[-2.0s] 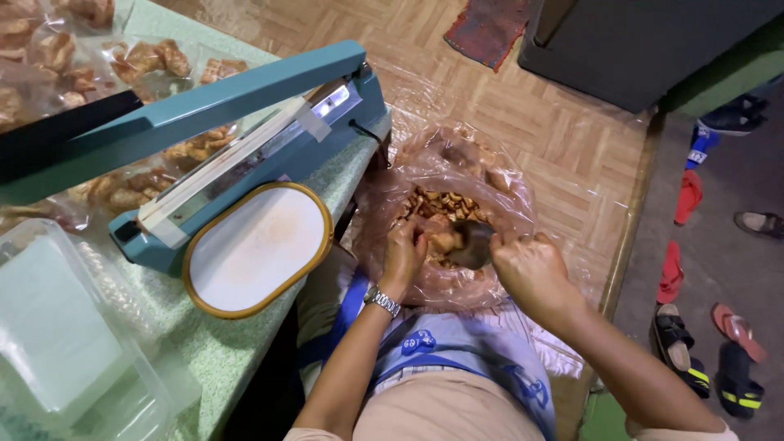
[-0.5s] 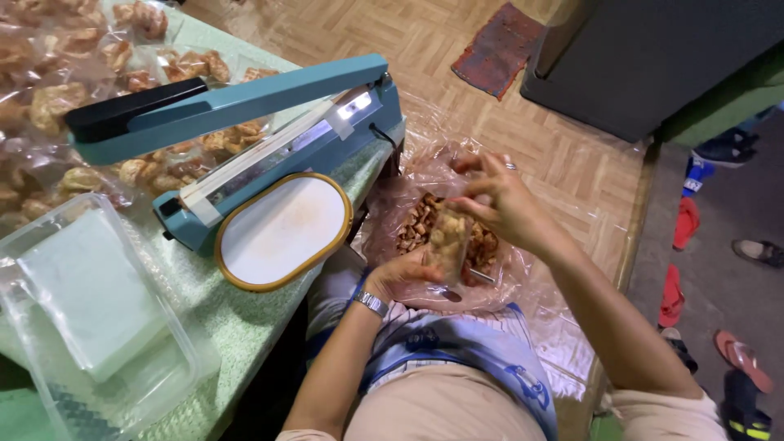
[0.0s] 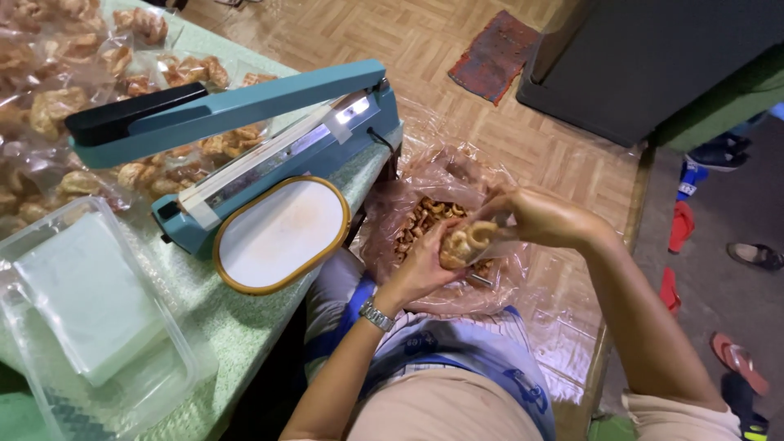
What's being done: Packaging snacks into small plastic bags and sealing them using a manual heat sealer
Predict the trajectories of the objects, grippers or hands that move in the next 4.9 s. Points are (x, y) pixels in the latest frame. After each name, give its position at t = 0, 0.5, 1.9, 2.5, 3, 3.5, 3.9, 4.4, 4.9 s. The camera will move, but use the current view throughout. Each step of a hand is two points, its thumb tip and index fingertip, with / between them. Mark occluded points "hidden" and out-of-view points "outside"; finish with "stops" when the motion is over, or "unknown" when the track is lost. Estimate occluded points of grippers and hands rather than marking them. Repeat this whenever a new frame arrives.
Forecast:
small clear bag of snacks: (466, 243) (455, 240) (380, 195) (268, 198) (255, 210) (259, 218) (274, 238) (275, 208) (278, 205)
left hand: (471, 280)/(466, 225) (456, 266)/(452, 218) (369, 235)/(349, 180) (239, 222)/(245, 182) (237, 198)/(226, 167) (235, 196)/(234, 196) (217, 201)/(198, 212) (224, 183)/(199, 176) (213, 176)/(229, 168)
right hand: (486, 241)/(488, 234) (478, 219)/(465, 222) (378, 250)/(386, 220) (305, 185)/(272, 172) (266, 182)/(253, 159) (263, 188)/(259, 183) (272, 169)/(286, 170) (245, 162)/(253, 161) (282, 159)/(282, 155)

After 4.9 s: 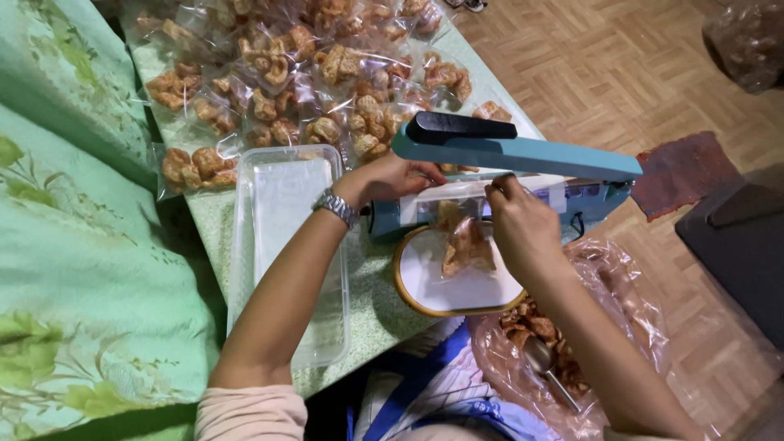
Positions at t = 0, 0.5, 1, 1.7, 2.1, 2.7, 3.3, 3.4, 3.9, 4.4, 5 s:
small clear bag of snacks: (466, 240) (465, 241) (464, 243) (457, 238) (459, 240) (460, 242) (462, 245) (463, 246) (479, 258) (454, 341) (198, 206)
teal heat sealer with lever arm: (512, 172) (500, 183) (503, 189) (515, 194) (516, 195) (513, 193) (510, 193) (509, 192) (513, 180) stops
left hand: (429, 185)/(444, 184) (420, 139)/(436, 148) (419, 156)/(420, 157) (445, 124)/(422, 144) (444, 126)/(421, 147) (441, 126)/(421, 146) (435, 124)/(418, 145) (438, 126)/(420, 145) (530, 42)/(520, 28) (441, 291)/(396, 239) (306, 300)/(294, 270)
right hand: (495, 204)/(495, 200) (419, 92)/(431, 62) (431, 111)/(422, 82) (468, 217)/(462, 227) (456, 227)/(466, 226) (459, 228)/(460, 228) (462, 224)/(461, 223) (457, 229)/(463, 223) (463, 281)/(471, 228) (467, 351)/(460, 301) (342, 287)/(343, 224)

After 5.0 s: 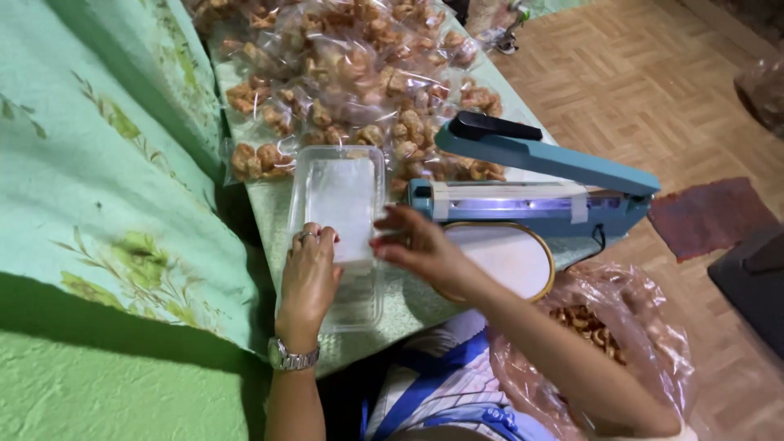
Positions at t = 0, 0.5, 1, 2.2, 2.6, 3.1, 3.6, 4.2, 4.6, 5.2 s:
small clear bag of snacks: hidden (346, 245) (353, 242) (507, 304) (506, 303) (513, 299) (519, 297) (515, 298) stops
metal scoop: hidden hidden hidden (559, 355) (544, 359) (547, 364) (540, 380) (550, 359) (536, 366) (553, 346)
left hand: (342, 273)/(335, 243) (345, 266)/(347, 266) (343, 252)/(346, 251) (511, 325)/(518, 321) (510, 323)/(516, 320) (514, 318)/(523, 312) (530, 319)/(534, 317) (521, 312)/(524, 310) stops
right hand: (381, 250)/(385, 200) (363, 266)/(364, 264) (377, 254)/(381, 237) (570, 380)/(571, 376) (563, 389)/(559, 383) (558, 382)/(554, 371) (545, 402)/(545, 396) (561, 383)/(562, 374) (548, 394)/(546, 383) (566, 380)/(572, 368)

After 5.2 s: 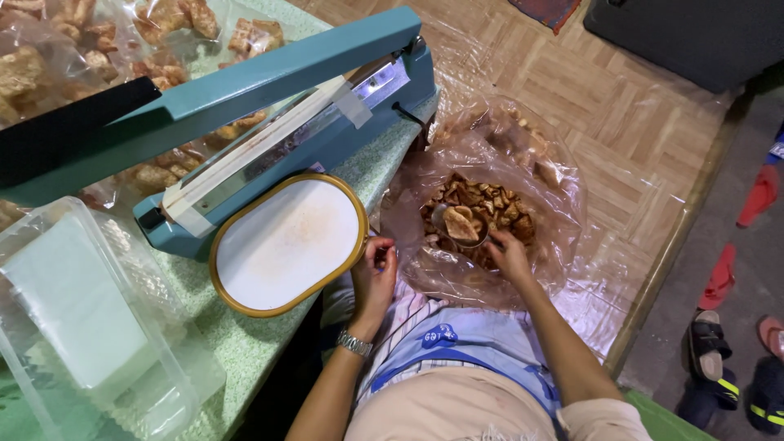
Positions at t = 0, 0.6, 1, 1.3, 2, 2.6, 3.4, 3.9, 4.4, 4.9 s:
small clear bag of snacks: (379, 239) (461, 243) (473, 249) (477, 247) (471, 240) (450, 243) (471, 264) stops
metal scoop: (461, 225) (507, 239) (498, 243) (503, 238) (500, 243) (473, 247) (488, 254) stops
left hand: (393, 249)/(393, 244) (455, 235)/(457, 230) (461, 235)/(462, 230) (467, 240)/(466, 236) (456, 229)/(456, 225) (444, 234)/(445, 230) (458, 303)/(490, 276) (466, 283)/(456, 218) (450, 268)/(448, 218) (443, 266)/(462, 238)
right hand: (485, 247)/(487, 233) (544, 260)/(540, 243) (538, 264)/(538, 255) (539, 261)/(537, 265) (547, 262)/(541, 260) (492, 277)/(496, 251) (483, 226)/(481, 234) (513, 273)/(503, 256) (502, 274)/(503, 265) (482, 274)/(486, 268)

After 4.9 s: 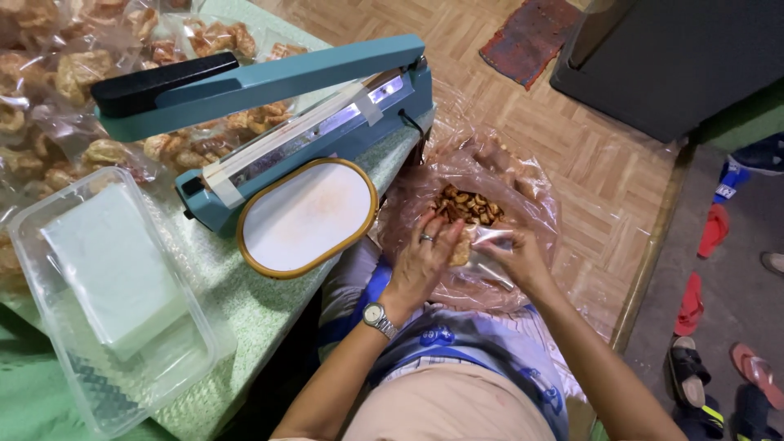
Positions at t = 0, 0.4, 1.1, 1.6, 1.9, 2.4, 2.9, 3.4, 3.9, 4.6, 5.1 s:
small clear bag of snacks: (469, 245) (447, 237) (423, 250) (425, 241) (427, 237) (441, 246) (454, 250) (405, 246) (421, 241) (437, 238) (455, 280)
small fried snack piece: hidden hidden hidden (463, 220) (453, 188) hidden hidden hidden hidden hidden hidden
left hand: (443, 256)/(460, 223) (458, 279)/(451, 232) (436, 281)/(425, 248) (440, 273)/(410, 233) (435, 268)/(419, 222) (438, 292)/(433, 232) (452, 294)/(429, 196) (387, 337)/(365, 213) (425, 278)/(390, 213) (414, 250)/(419, 223) (460, 328)/(469, 279)
right hand: (478, 254)/(482, 250) (485, 225)/(484, 206) (472, 205)/(476, 206) (452, 225)/(453, 221) (466, 199)/(463, 190) (459, 202)/(439, 191) (455, 290)/(451, 230) (406, 271)/(392, 223) (476, 263)/(447, 207) (443, 243)/(434, 221) (460, 259)/(450, 256)

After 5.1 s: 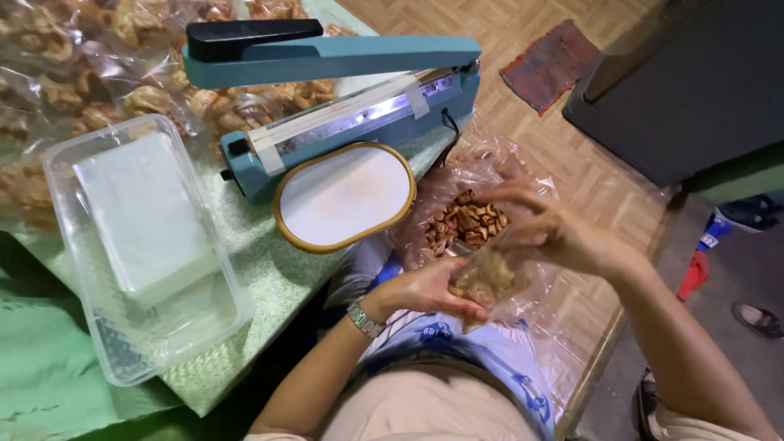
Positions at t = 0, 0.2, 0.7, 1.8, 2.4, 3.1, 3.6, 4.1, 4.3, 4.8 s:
small clear bag of snacks: (488, 278) (487, 288) (483, 273) (476, 249) (482, 235) (474, 251) (423, 182) (342, 154) (344, 170) (348, 175)
left hand: (485, 325)/(494, 281) (481, 328)/(498, 285) (484, 310)/(486, 276) (482, 278)/(470, 239) (480, 261)/(463, 224) (493, 276)/(475, 232) (437, 208)/(408, 174) (310, 171)/(311, 119) (318, 164)/(312, 118) (335, 169)/(330, 145)
right hand: (501, 258)/(492, 254) (490, 274)/(479, 274) (497, 267)/(484, 257) (492, 272)/(489, 254) (496, 249)/(497, 247) (486, 261)/(487, 247) (472, 188)/(427, 144) (385, 151)/(344, 131) (371, 149)/(353, 128) (368, 161)/(363, 150)

